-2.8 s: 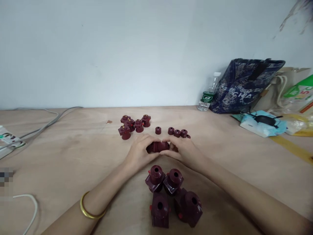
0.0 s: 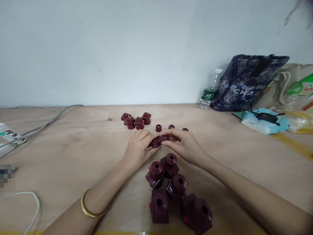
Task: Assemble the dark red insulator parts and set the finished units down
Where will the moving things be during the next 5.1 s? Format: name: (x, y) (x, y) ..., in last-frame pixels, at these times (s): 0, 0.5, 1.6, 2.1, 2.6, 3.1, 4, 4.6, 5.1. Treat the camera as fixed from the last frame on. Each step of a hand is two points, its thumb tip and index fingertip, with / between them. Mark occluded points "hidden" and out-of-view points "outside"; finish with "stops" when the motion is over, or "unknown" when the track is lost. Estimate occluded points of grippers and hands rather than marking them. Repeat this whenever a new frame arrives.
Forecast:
dark red insulator body: (154, 143) (150, 142) (154, 143) (158, 143) (182, 171) stops
dark red insulator body: (139, 123) (139, 123) (139, 123) (139, 123) (139, 123) (149, 134) (154, 144) (156, 145) (164, 163)
small dark red cap: (163, 139) (163, 139) (164, 139) (165, 139) (196, 175) stops
small dark red cap: (172, 127) (172, 127) (172, 127) (172, 127) (171, 128) (173, 141) (165, 138) (166, 141) (166, 156)
left hand: (161, 146)/(160, 136) (160, 146)/(160, 136) (161, 147)/(160, 136) (166, 149)/(165, 138) (161, 133)/(164, 138) (153, 136)/(153, 128) (162, 149)/(161, 135) (164, 151)/(163, 138) (161, 142)/(176, 158)
right hand: (163, 142)/(160, 136) (167, 142)/(158, 136) (165, 142)/(165, 141) (166, 136)/(169, 140) (174, 133)/(170, 126) (176, 144)/(174, 143) (167, 143)/(161, 135) (165, 141)/(161, 128) (182, 133)/(190, 128)

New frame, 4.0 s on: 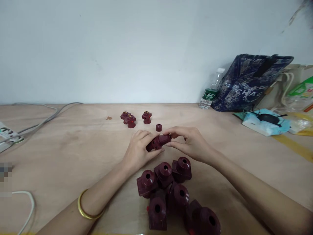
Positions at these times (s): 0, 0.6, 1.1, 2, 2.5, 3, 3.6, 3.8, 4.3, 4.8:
dark red insulator body: (154, 144) (157, 146) (165, 164) (169, 168) stops
dark red insulator body: (130, 121) (130, 121) (130, 121) (151, 137) (155, 142) (157, 145) (181, 159) stops
dark red insulator body: (147, 117) (147, 117) (147, 117) (147, 117) (147, 117) (147, 117) (147, 117) (147, 116) (144, 131) (158, 140)
small dark red cap: (165, 138) (166, 142) (168, 157) (171, 160) stops
small dark red cap: hidden hidden (188, 138) (170, 135) (166, 137) (167, 140) (184, 151) stops
small dark red cap: (187, 130) (187, 130) (187, 130) (187, 130) (187, 130) (187, 130) (187, 130) (186, 131) (174, 126) (167, 135)
left hand: (163, 150)/(162, 135) (165, 151)/(164, 138) (161, 142)/(177, 159) (156, 141)/(152, 133) (161, 147)/(162, 134) (163, 149)/(165, 136) (162, 131)/(167, 136) (153, 118)/(144, 112) (151, 135)/(147, 124) (164, 146)/(163, 134)
right hand: (167, 143)/(162, 135) (166, 141)/(162, 128) (183, 133)/(191, 128) (171, 138)/(166, 131) (166, 142)/(165, 137) (164, 139)/(170, 143) (184, 129)/(184, 123) (183, 137)/(178, 133) (175, 133)/(171, 124) (167, 141)/(165, 136)

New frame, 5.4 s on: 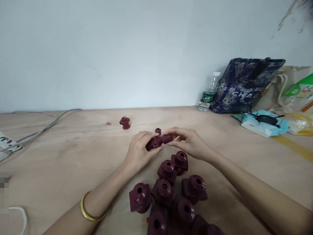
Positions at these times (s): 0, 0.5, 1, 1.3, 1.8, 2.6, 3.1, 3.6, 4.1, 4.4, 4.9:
dark red insulator body: (154, 143) (158, 145) (157, 165) (154, 170) stops
dark red insulator body: (125, 123) (125, 123) (125, 123) (125, 121) (149, 136) (155, 140) (155, 140) (165, 152) (165, 156) (156, 140) (152, 140)
small dark red cap: (167, 138) (168, 142) (157, 156) (154, 159) stops
small dark red cap: (158, 131) (158, 131) (158, 131) (158, 131) (162, 132) (163, 137) (164, 137) (167, 145) (166, 147) (164, 137) (162, 137)
left hand: (162, 147)/(160, 135) (165, 150)/(164, 139) (149, 136)/(155, 153) (132, 123)/(122, 117) (157, 141)/(155, 132) (162, 144)/(161, 134) (163, 144)/(162, 134) (167, 148)/(170, 143) (149, 129)/(158, 136) (165, 146)/(165, 135) (161, 145)/(160, 139)
right hand: (169, 143)/(164, 135) (166, 143)/(170, 145) (175, 135)/(172, 134) (161, 136)/(154, 128) (166, 135)/(161, 128) (161, 142)/(162, 137) (162, 138)/(169, 143) (176, 119)/(178, 132) (166, 140)/(168, 142) (163, 135)/(163, 139) (164, 138)/(160, 132)

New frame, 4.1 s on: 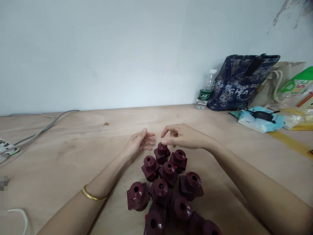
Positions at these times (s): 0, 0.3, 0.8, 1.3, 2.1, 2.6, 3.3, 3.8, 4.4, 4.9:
dark red insulator body: (168, 175) (168, 175) (168, 175) (168, 175) (168, 175) (168, 175) (168, 175) (155, 142) (134, 138) (130, 135)
dark red insulator body: (178, 163) (178, 163) (178, 163) (178, 163) (177, 166) (159, 142) (135, 129) (138, 122) stops
dark red insulator body: (162, 155) (152, 139) (148, 139) (150, 139) (130, 128) (125, 126) stops
small dark red cap: (169, 168) (169, 168) (169, 168) (169, 168) (169, 168) (169, 168) (169, 168) (164, 137) (164, 145) hidden
small dark red cap: (180, 155) (180, 155) (180, 155) (180, 155) (179, 162) (165, 138) (171, 143) stops
small dark red cap: (162, 146) (160, 136) (158, 136) (161, 136) (179, 137) stops
left hand: (146, 129)/(155, 135) (162, 145)/(162, 134) (158, 144)/(157, 138) (159, 142)/(158, 136) (141, 129)/(137, 123) (165, 148)/(163, 134) (139, 132)/(130, 120) (165, 150)/(162, 138) (140, 143)/(135, 137) (141, 135)/(138, 133)
right hand: (162, 139)/(165, 140) (160, 134)/(160, 138) (161, 137)/(157, 131) (162, 139)/(157, 132) (185, 167)/(173, 155) (161, 133)/(164, 136) (170, 152)/(166, 142) (164, 139)/(162, 137) (167, 144)/(161, 142) (147, 161)/(145, 158)

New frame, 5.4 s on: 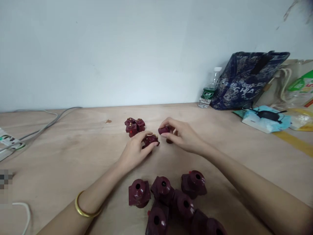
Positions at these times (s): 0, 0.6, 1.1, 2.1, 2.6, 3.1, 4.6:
dark red insulator body: (183, 206) (183, 206) (183, 206) (183, 206) (183, 206) (183, 206) (148, 136)
dark red insulator body: (162, 191) (160, 192) (154, 148) (141, 128) stops
dark red insulator body: (194, 186) (194, 186) (194, 186) (191, 186) (157, 146) (138, 137) (133, 132)
dark red insulator body: (151, 140) (144, 130) (146, 123) stops
small dark red cap: (186, 204) (186, 204) (186, 204) (186, 204) (186, 204) (186, 204) (165, 151)
small dark red cap: (164, 184) (163, 184) (165, 137) (171, 144) hidden hidden hidden
small dark red cap: (197, 178) (197, 178) (197, 178) (194, 177) (166, 139) (166, 147) hidden
small dark red cap: (164, 131) (171, 132) (171, 132) (171, 132) hidden hidden hidden
left hand: (156, 143)/(155, 134) (143, 136)/(141, 125) (160, 137)/(163, 137) (158, 141)/(156, 139) (163, 149)/(163, 141) (140, 138)/(136, 131) (152, 139)/(152, 129)
right hand: (163, 135)/(161, 133) (171, 208)/(152, 183) (165, 142)/(159, 140) (198, 183)/(190, 169) (162, 141)/(161, 141) (169, 147)/(164, 143) (170, 152)/(163, 151)

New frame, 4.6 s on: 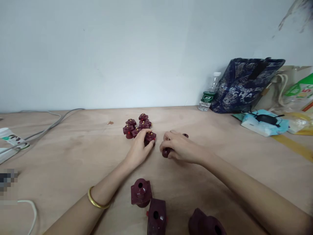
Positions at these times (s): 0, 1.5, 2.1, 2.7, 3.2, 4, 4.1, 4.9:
dark red insulator body: (141, 195) (141, 195) (151, 154) (153, 154) (154, 139) (151, 141) stops
dark red insulator body: (157, 218) (144, 139) (140, 139) stops
dark red insulator body: (201, 223) (201, 223) (201, 223) (201, 223) (201, 223) (167, 162) (164, 162) (145, 142)
small dark red cap: (141, 186) (141, 186) (161, 142) (171, 146) stops
small dark red cap: (156, 215) (166, 149) hidden hidden hidden hidden hidden hidden
small dark red cap: (216, 228) (216, 228) (216, 228) (216, 228) (216, 228) (173, 157) (175, 156) (180, 149)
left hand: (153, 140)/(154, 131) (146, 142)/(145, 134) (163, 157)/(162, 147) (163, 157)/(158, 147) (161, 144)/(152, 138) (180, 168)/(173, 161) (175, 167)/(172, 164) (148, 146)/(139, 133)
right hand: (171, 154)/(164, 153) (172, 148)/(166, 149) (155, 147)/(159, 145) (172, 152)/(168, 148) (194, 195)/(182, 172) (171, 152)/(179, 157) (168, 154)/(173, 157) (181, 154)/(178, 143)

